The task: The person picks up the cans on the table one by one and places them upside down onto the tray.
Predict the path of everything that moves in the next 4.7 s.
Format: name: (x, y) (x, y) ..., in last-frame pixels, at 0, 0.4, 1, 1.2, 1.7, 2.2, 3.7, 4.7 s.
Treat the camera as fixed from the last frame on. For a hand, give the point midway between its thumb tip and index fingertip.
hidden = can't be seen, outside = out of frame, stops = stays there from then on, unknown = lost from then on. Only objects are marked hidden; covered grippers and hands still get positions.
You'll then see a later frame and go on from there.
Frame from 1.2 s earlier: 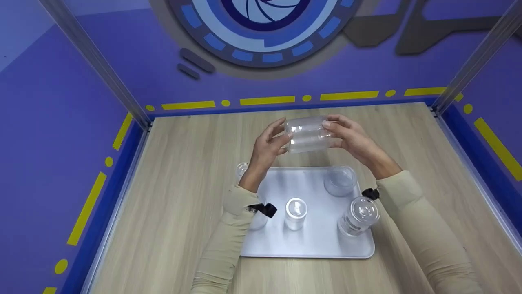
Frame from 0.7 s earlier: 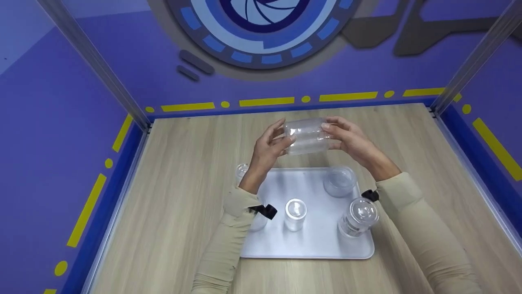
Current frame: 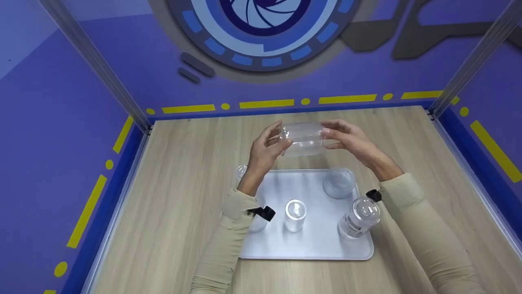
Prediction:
clear plastic can: (302, 139) (298, 140) (292, 142) (290, 144) (288, 146) (286, 149) (287, 158) (288, 163)
left hand: (289, 133) (287, 134) (283, 136) (283, 136) (284, 138) (285, 141) (292, 150) (297, 156)
right hand: (325, 131) (333, 131) (341, 135) (343, 136) (348, 143) (354, 150) (360, 169) (359, 177)

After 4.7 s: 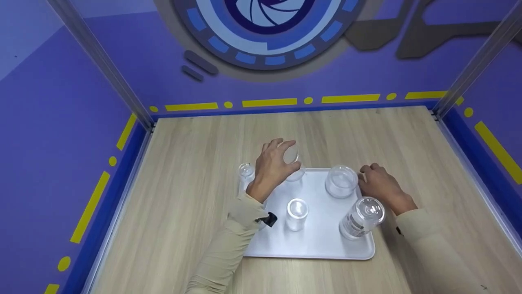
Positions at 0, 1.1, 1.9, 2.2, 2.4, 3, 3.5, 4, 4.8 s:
clear plastic can: (290, 162) (292, 164) (292, 167) (293, 167) (293, 168) (294, 171) (294, 173) (296, 173) (297, 176)
left hand: (299, 155) (300, 157) (301, 159) (302, 160) (303, 161) (304, 164) (306, 166) (307, 168) (308, 170)

